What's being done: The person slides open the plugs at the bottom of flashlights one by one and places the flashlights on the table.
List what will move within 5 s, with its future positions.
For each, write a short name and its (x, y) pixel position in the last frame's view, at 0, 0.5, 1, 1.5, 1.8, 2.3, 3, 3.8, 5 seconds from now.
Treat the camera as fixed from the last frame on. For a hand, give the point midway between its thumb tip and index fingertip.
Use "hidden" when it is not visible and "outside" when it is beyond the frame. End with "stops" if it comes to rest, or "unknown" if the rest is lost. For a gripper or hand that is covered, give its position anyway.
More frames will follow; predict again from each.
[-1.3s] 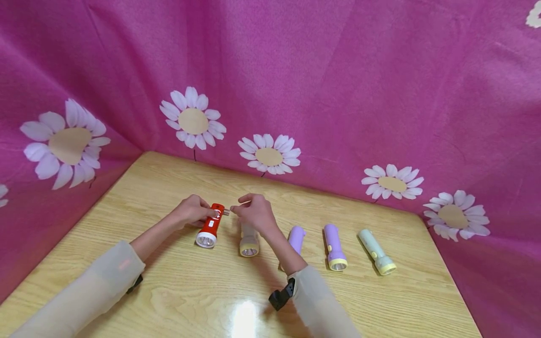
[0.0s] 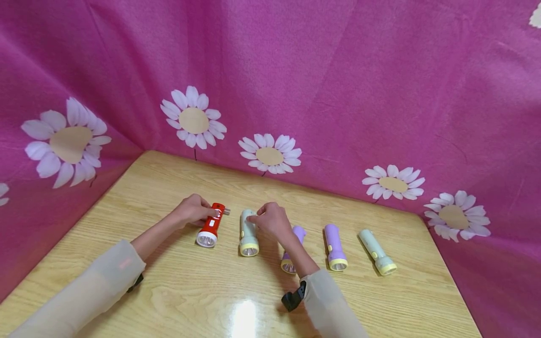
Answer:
pale green flashlight: (249, 233) (248, 233) (248, 233) (249, 233) (249, 233) (251, 229) (251, 226) (251, 220) (251, 218)
left hand: (222, 212) (222, 212) (222, 212) (221, 211) (222, 211) (222, 211) (220, 209) (225, 195) (250, 199)
right hand: (257, 217) (254, 225) (252, 224) (252, 225) (253, 224) (255, 221) (256, 215) (256, 209) (256, 205)

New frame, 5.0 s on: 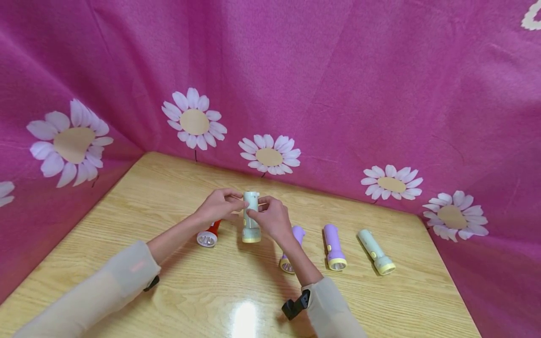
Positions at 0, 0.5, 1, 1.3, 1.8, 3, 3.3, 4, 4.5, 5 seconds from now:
pale green flashlight: (251, 218) (250, 217) (250, 216) (250, 215) (250, 213) (252, 208) stops

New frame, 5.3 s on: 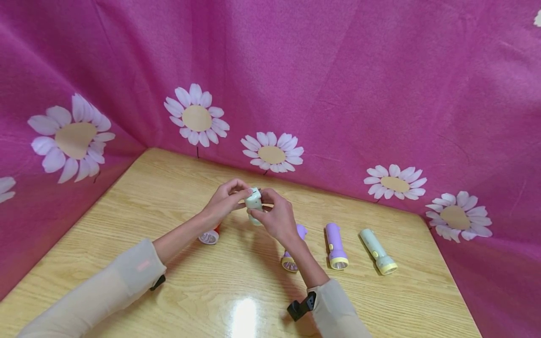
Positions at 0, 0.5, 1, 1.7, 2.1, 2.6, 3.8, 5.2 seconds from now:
pale green flashlight: (254, 206) (253, 206) (253, 207) (253, 206) (255, 207) (255, 209) (255, 212) (254, 218)
left hand: (256, 190) (255, 190) (257, 191) (257, 191) (259, 196) (258, 197) (260, 196) (260, 204)

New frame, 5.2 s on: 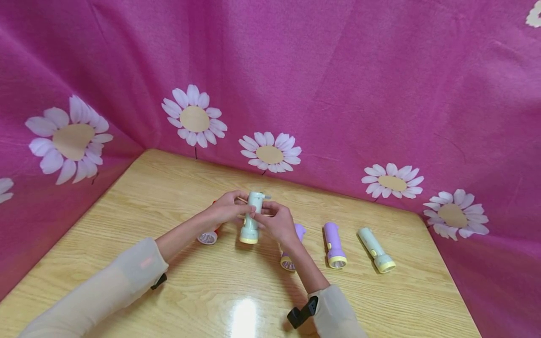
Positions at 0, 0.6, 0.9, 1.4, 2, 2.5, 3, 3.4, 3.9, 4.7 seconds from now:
left hand: (258, 204) (257, 206) (256, 207) (255, 209) (254, 210) stops
right hand: (258, 207) (257, 211) (257, 212) (255, 214) stops

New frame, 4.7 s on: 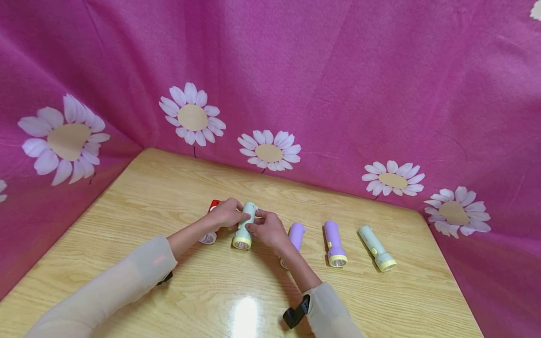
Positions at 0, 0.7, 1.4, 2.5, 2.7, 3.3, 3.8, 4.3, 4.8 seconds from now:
right hand: (253, 216) (253, 217) (254, 217) (260, 212) (264, 210) (278, 209) (293, 211) (300, 216) (305, 226)

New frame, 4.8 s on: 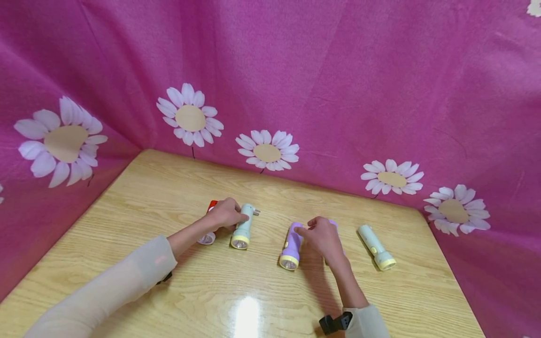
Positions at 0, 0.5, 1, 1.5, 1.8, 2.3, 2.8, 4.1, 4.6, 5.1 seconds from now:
purple flashlight: (292, 246) (292, 246) (292, 246) (293, 245) (296, 245) (296, 244) (296, 242) (295, 230) stops
left hand: (249, 214) (249, 214) (249, 214) (249, 213) (249, 214) (247, 210) (247, 204) (258, 200) (262, 203) (265, 205)
right hand: (304, 226) (302, 236) (300, 238) (301, 237) (300, 236) (300, 236) (298, 232) (299, 218) (298, 216) (295, 214)

